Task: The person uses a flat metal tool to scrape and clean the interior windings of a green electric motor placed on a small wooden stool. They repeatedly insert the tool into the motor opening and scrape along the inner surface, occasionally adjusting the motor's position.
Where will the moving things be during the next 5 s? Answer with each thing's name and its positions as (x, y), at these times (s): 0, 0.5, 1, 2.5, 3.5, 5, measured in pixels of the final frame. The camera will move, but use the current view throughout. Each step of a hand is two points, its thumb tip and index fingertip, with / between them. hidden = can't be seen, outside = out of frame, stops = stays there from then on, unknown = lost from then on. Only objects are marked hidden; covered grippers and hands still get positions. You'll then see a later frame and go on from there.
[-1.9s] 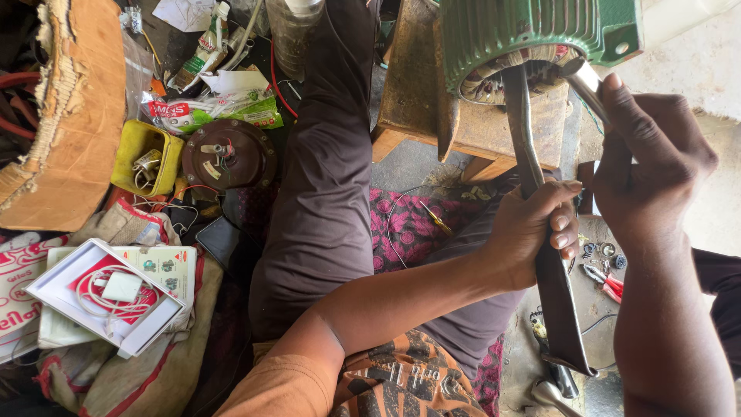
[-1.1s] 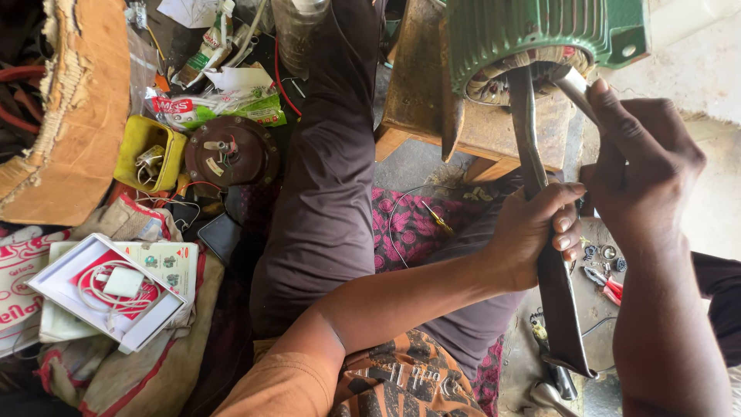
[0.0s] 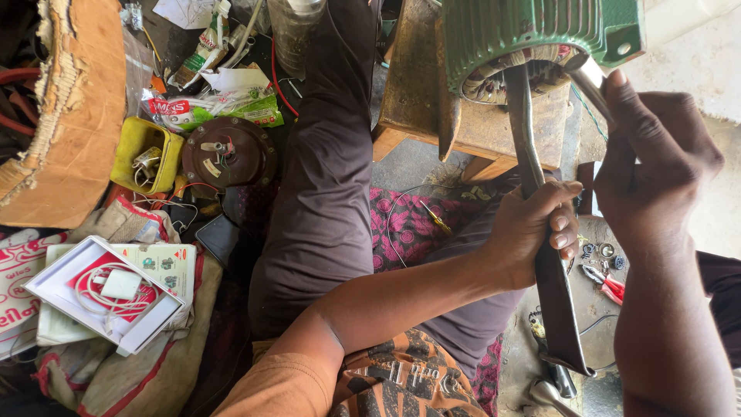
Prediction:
short shiny steel rod: (595, 90) (570, 89) (579, 101) (594, 98) (556, 111) (576, 91)
right hand: (631, 119)/(614, 87) (604, 129)/(579, 98) (608, 122)/(593, 93) (627, 126)/(624, 101) (585, 133)/(568, 103) (603, 147)/(585, 102)

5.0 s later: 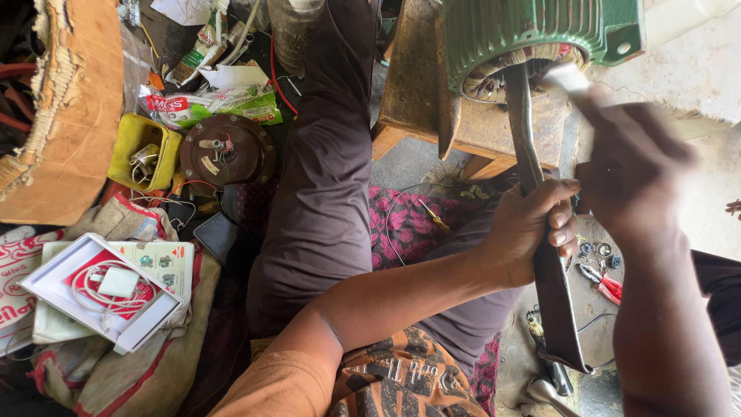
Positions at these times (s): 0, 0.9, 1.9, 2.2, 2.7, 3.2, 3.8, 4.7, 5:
short shiny steel rod: (578, 90) (584, 95) (554, 106) (588, 98) (588, 96) (589, 93) stops
right hand: (604, 146)/(586, 102) (620, 125)/(604, 93) (586, 137)/(566, 104) (622, 125)/(602, 89) (623, 130)/(604, 96) (626, 122)/(609, 93) (627, 124)/(607, 94) (627, 123)/(611, 92) (628, 123)/(613, 91)

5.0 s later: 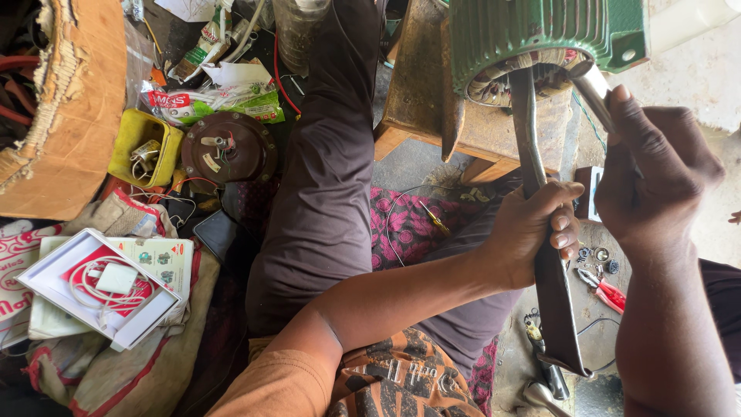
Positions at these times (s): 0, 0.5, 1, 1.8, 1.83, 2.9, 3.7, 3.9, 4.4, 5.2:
short shiny steel rod: (599, 97) (595, 96) (559, 111) (578, 98) (578, 98) (551, 99) (555, 103) (551, 114) (557, 113) (556, 109)
left hand: (578, 186)/(562, 198) (578, 186)/(562, 198) (573, 189)/(565, 198) (578, 184)/(560, 197) (578, 184)/(561, 196) (572, 174)/(559, 183) (574, 171)/(563, 182) (577, 172)/(567, 181) (581, 179)/(574, 192) (582, 184)/(570, 195)
right hand: (632, 129)/(619, 97) (631, 128)/(616, 97) (593, 130)/(568, 106) (611, 125)/(596, 96) (612, 126)/(596, 95) (600, 136)/(563, 109) (595, 129)/(568, 114) (586, 129)/(567, 107) (596, 125)/(571, 106) (590, 122)/(573, 103)

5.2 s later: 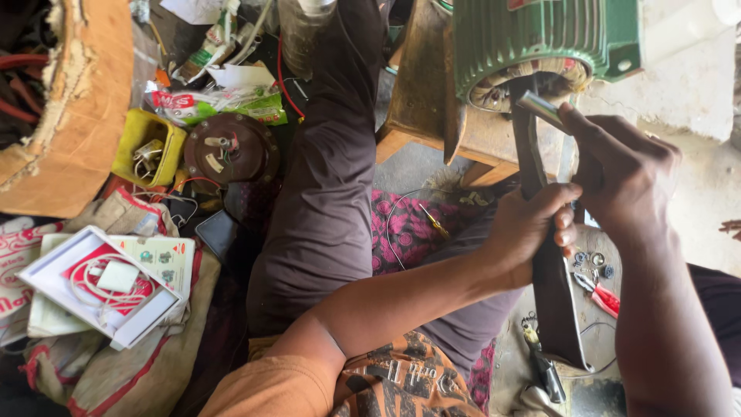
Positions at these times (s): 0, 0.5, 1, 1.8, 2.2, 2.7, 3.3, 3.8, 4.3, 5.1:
short shiny steel rod: (552, 115) (561, 109) (608, 91) (601, 90) (560, 107) (616, 89) (547, 104) (572, 83) (553, 106) (594, 94)
left hand: (578, 187)/(566, 198) (578, 182)/(569, 191) (567, 182)/(550, 190) (575, 184)/(564, 193) (567, 190)/(553, 201) (578, 184)/(581, 185) (565, 190)/(550, 206) (570, 189)/(555, 200) (566, 191)/(552, 202) (575, 195)/(564, 205)
right hand: (585, 127)/(569, 109) (597, 121)/(579, 102) (639, 110)/(626, 87) (632, 113)/(622, 83) (591, 118)/(580, 102) (648, 115)/(648, 74) (587, 115)/(560, 101) (602, 116)/(584, 91) (584, 139)/(567, 105) (615, 117)/(602, 89)

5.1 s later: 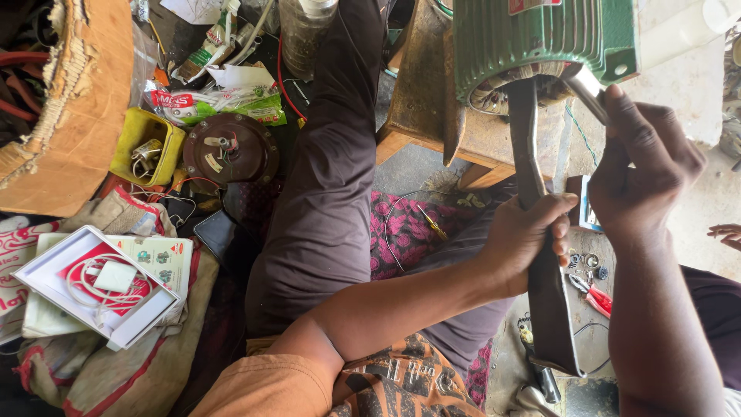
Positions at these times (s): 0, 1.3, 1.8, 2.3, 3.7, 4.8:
flat dark metal bar: (537, 226) (430, 312) (415, 298) stops
short shiny steel rod: (595, 97) (399, 249) (407, 210) (408, 158) stops
small yellow screwdriver: (433, 225) (433, 225) (464, 194) (521, 136) (513, 136) hidden
green electric motor: (529, 43) (529, 43) (529, 43) (530, 52) (519, 79) (518, 80)
left hand: (575, 196)/(564, 207) (431, 301)/(418, 292) (483, 146)/(478, 139) (535, 19)/outside (517, 50)/(510, 39) (517, 49)/(498, 47)
right hand: (616, 120)/(603, 92) (406, 270)/(402, 245) (414, 227)/(417, 214) (506, 140)/(515, 130) (497, 133)/(503, 120) (501, 128)/(498, 111)

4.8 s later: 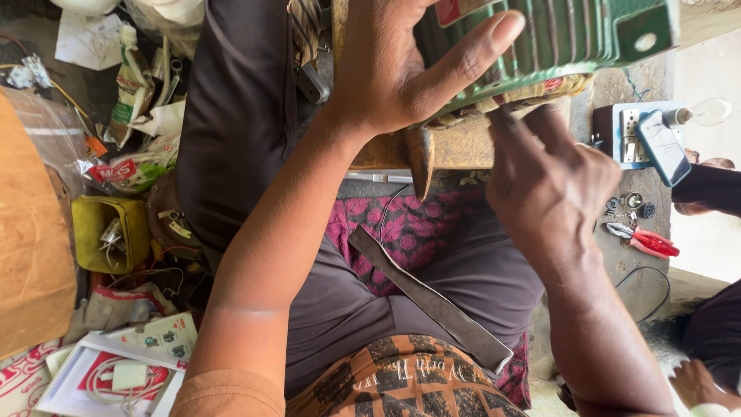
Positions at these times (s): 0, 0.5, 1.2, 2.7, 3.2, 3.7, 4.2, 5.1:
green electric motor: (521, 32) (523, 31) (514, 29) (515, 31) (524, 20) (519, 10) (525, 4) (516, 18)
left hand: (512, 27)/(474, 21) (513, 36)/outside (505, 45)/outside (499, 43)/outside (508, 33)/outside (504, 31)/outside (512, 22)/outside (504, 40)/outside
right hand: (502, 129)/(493, 104) (507, 150)/(500, 117) (507, 156)/(497, 120) (500, 150)/(492, 123) (510, 150)/(503, 104) (497, 141)/(489, 106) (502, 145)/(497, 104) (503, 139)/(491, 113)

